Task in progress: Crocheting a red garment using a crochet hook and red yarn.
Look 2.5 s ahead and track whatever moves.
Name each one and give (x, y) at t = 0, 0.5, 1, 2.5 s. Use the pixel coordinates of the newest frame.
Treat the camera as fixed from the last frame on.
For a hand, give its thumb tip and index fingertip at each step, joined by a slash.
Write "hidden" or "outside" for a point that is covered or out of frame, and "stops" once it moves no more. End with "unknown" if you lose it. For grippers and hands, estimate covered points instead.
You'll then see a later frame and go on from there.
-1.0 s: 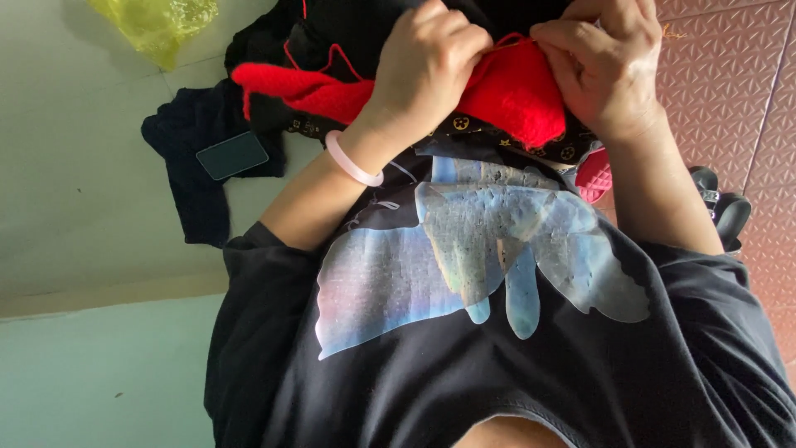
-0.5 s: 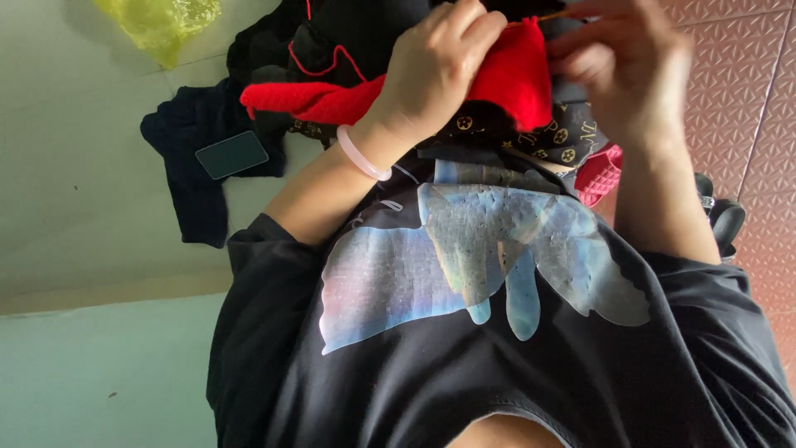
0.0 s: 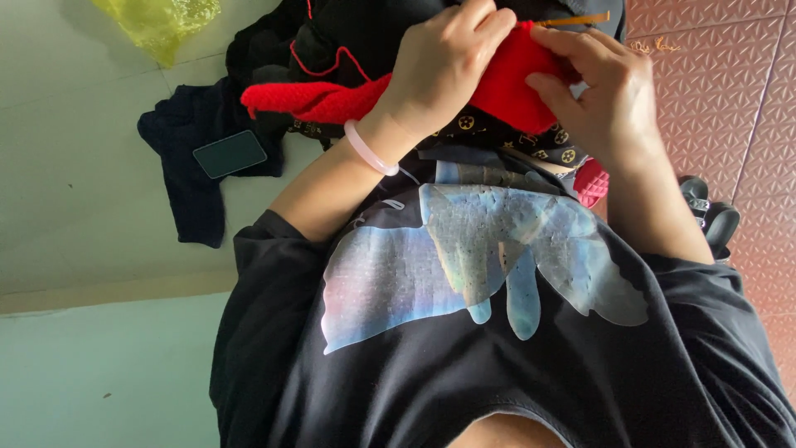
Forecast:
red crocheted garment: (491, 82) (498, 92) (493, 103) (471, 90)
gold crochet hook: (572, 20) (523, 36) (508, 21) (511, 50)
left hand: (499, 19)/(492, 38) (516, 43)/(496, 41) (538, 71)/(534, 19) (510, 41)/(500, 53)
right hand: (538, 73)/(536, 32) (542, 36)/(540, 18) (561, 38)/(546, 28) (568, 27)/(558, 34)

